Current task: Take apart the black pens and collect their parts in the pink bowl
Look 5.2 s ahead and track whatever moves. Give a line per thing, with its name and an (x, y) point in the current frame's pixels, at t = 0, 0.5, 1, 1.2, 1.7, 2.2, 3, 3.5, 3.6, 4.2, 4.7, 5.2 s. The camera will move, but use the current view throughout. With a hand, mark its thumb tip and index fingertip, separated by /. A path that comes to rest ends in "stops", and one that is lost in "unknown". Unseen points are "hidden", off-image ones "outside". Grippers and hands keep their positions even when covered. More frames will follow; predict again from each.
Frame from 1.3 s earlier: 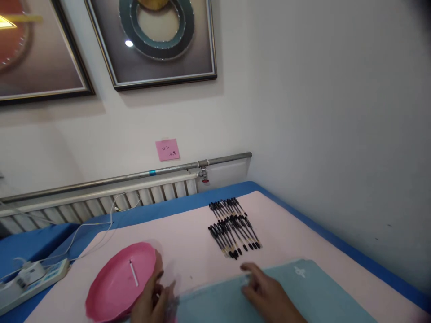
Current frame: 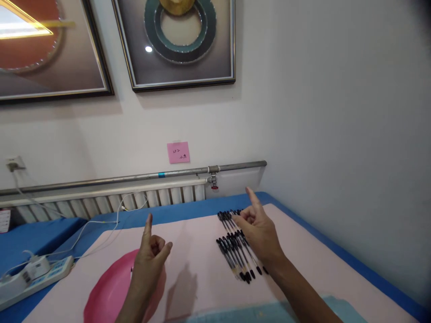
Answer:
pink bowl: (123, 291) (123, 291) (123, 291) (123, 291) (124, 293) (193, 266) (187, 254) stops
black pen: (228, 258) (228, 258) (222, 252) (217, 257) (208, 249) (219, 243) (203, 276) (206, 258) (203, 261) (196, 274) (195, 271) (194, 275)
pen cap: hidden hidden hidden hidden hidden hidden (168, 234) (180, 247) (183, 249) stops
left hand: (170, 238)/(147, 216) (197, 257)/(196, 249) (199, 263)/(200, 259) (199, 261)/(200, 260) (170, 281)/(163, 268) (214, 287)/(220, 289) (170, 241)/(170, 253) (186, 262)/(190, 266) (185, 254)/(189, 255) (183, 250)/(181, 266) (182, 249)/(185, 250) (181, 248)/(180, 262)
right hand: (236, 213)/(247, 188) (238, 248)/(233, 251) (233, 263)/(225, 262) (226, 264)/(219, 260) (213, 253)/(208, 250) (218, 242)/(215, 239) (215, 280)/(206, 282) (214, 264)/(210, 262) (212, 268)/(206, 267) (204, 279)/(201, 279) (204, 279)/(201, 277) (202, 282)/(200, 279)

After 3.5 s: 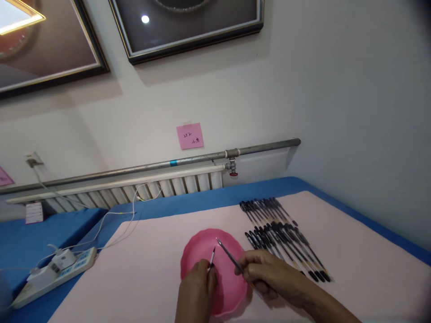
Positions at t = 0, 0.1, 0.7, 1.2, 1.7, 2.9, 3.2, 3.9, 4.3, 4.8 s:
black pen: (237, 266) (233, 269) (226, 285) (224, 282) (224, 287) (233, 279) (230, 284) (228, 282) (231, 293) (204, 278)
black ink refill: hidden hidden hidden hidden hidden hidden hidden (211, 275) (210, 264) (199, 269)
left hand: (211, 265)/(215, 269) (209, 258)/(213, 257) (207, 255)/(206, 273) (206, 256)/(209, 254) (204, 254)/(205, 270) (202, 254)/(199, 265) (209, 256)/(212, 270) (199, 249)/(201, 257) (224, 267)/(225, 268) (202, 255)/(203, 264)
right hand: (250, 276)/(243, 273) (248, 282)/(239, 279) (239, 296)/(234, 295) (238, 295)/(234, 292) (236, 300)/(234, 297) (245, 292)/(243, 291) (242, 295)/(236, 295) (232, 287)/(230, 287) (223, 286)/(222, 284) (247, 265)/(237, 254)

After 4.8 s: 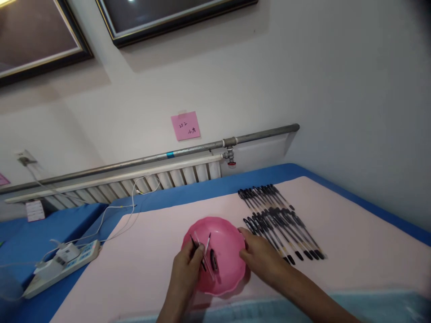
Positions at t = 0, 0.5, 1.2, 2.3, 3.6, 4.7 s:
pink bowl: (215, 256) (207, 268) stops
black pen: (259, 238) (259, 238) (255, 234) (232, 264) (220, 270) (223, 273)
pen cap: hidden hidden hidden (187, 247) hidden (193, 263)
left hand: (202, 242)/(204, 250) (202, 256)/(204, 261) (209, 251)/(209, 251) (196, 248)/(195, 246) (200, 240)/(205, 242) (187, 233)/(181, 253)
right hand: (246, 249)/(236, 239) (239, 254)/(226, 242) (268, 243)/(261, 247) (238, 267)/(230, 271) (222, 274)/(226, 281) (230, 281)/(229, 279)

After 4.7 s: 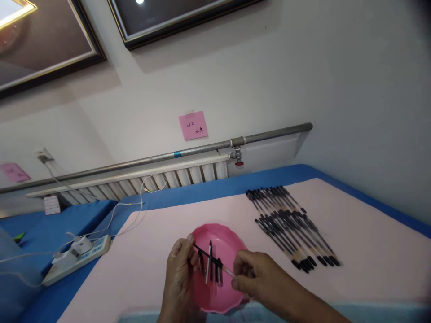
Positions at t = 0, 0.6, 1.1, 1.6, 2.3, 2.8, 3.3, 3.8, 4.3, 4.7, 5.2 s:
black pen: (231, 274) (239, 253) (236, 271) (233, 271) (239, 269) (222, 262) (222, 262) hidden hidden hidden hidden
black pen: hidden hidden hidden hidden (276, 241) (272, 237) (269, 235) (232, 277) (234, 276) (230, 276) (226, 279)
pen cap: hidden hidden hidden hidden hidden hidden hidden hidden (192, 244) (217, 238) (217, 238)
black ink refill: hidden (213, 228) (195, 242) (210, 268) (206, 260) (205, 254) (207, 253) hidden hidden hidden hidden
left hand: (195, 232)/(189, 252) (206, 249)/(207, 252) (189, 232)/(190, 242) (220, 247)/(220, 253) (220, 252)/(216, 255) (212, 262)/(213, 254) (216, 257)/(214, 250) (215, 244)/(220, 241) (196, 237)/(195, 238) (212, 243)/(220, 245) (206, 239)/(213, 242)
right hand: (238, 282)/(237, 280) (243, 255)/(243, 262) (241, 275)/(240, 282) (234, 269)/(239, 279) (235, 263)/(234, 258) (271, 239)/(268, 246) (288, 250)/(279, 254) (247, 292)/(240, 292) (247, 287)/(246, 292) (241, 289)/(240, 295) (234, 287)/(239, 289)

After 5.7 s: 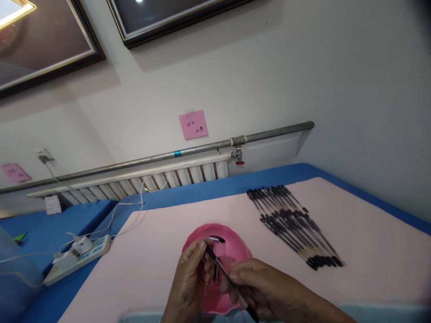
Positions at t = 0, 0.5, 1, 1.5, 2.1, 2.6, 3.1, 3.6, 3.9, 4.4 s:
black pen: (229, 280) (230, 279) (232, 282) (242, 266) (244, 275) (243, 272) (235, 277) (242, 258) (241, 252) (242, 245)
black ink refill: hidden hidden hidden hidden (187, 249) (204, 260) hidden hidden hidden hidden
left hand: (207, 240)/(214, 241) (207, 240)/(215, 241) (200, 237)/(202, 246) (211, 243)/(213, 249) (176, 232)/(181, 242) (207, 242)/(209, 246) (207, 241)/(203, 250) unknown

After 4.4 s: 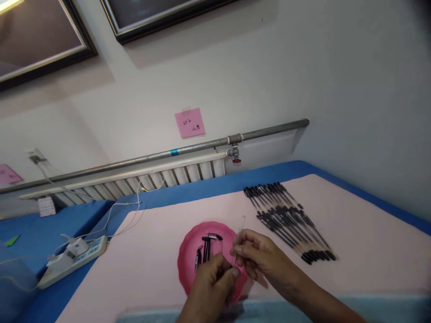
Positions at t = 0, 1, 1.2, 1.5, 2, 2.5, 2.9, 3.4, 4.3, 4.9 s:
black pen: (238, 242) (237, 248) (235, 255) (225, 265) (225, 265) (225, 265) hidden hidden hidden hidden
black pen: hidden (278, 237) (278, 237) (273, 235) (265, 231) (247, 275) (239, 271) (232, 279) stops
pen cap: hidden hidden hidden hidden hidden (190, 244) (201, 243) (216, 241) stops
left hand: (239, 265)/(232, 278) (214, 253)/(210, 267) (209, 253)/(207, 264) (206, 256)/(207, 264) (214, 251)/(216, 259) (196, 237)/(192, 251) (208, 243)/(213, 245) (211, 244)/(215, 246) (207, 243)/(211, 244) (206, 243)/(212, 242)
right hand: (234, 245)/(238, 248) (237, 251)/(233, 244) (235, 261)/(232, 250) (260, 241)/(258, 244) (275, 240)/(271, 246) (252, 273)/(245, 279) (243, 271)/(238, 273) (236, 287)/(238, 277) (227, 267)/(230, 280) (227, 271)/(229, 281)

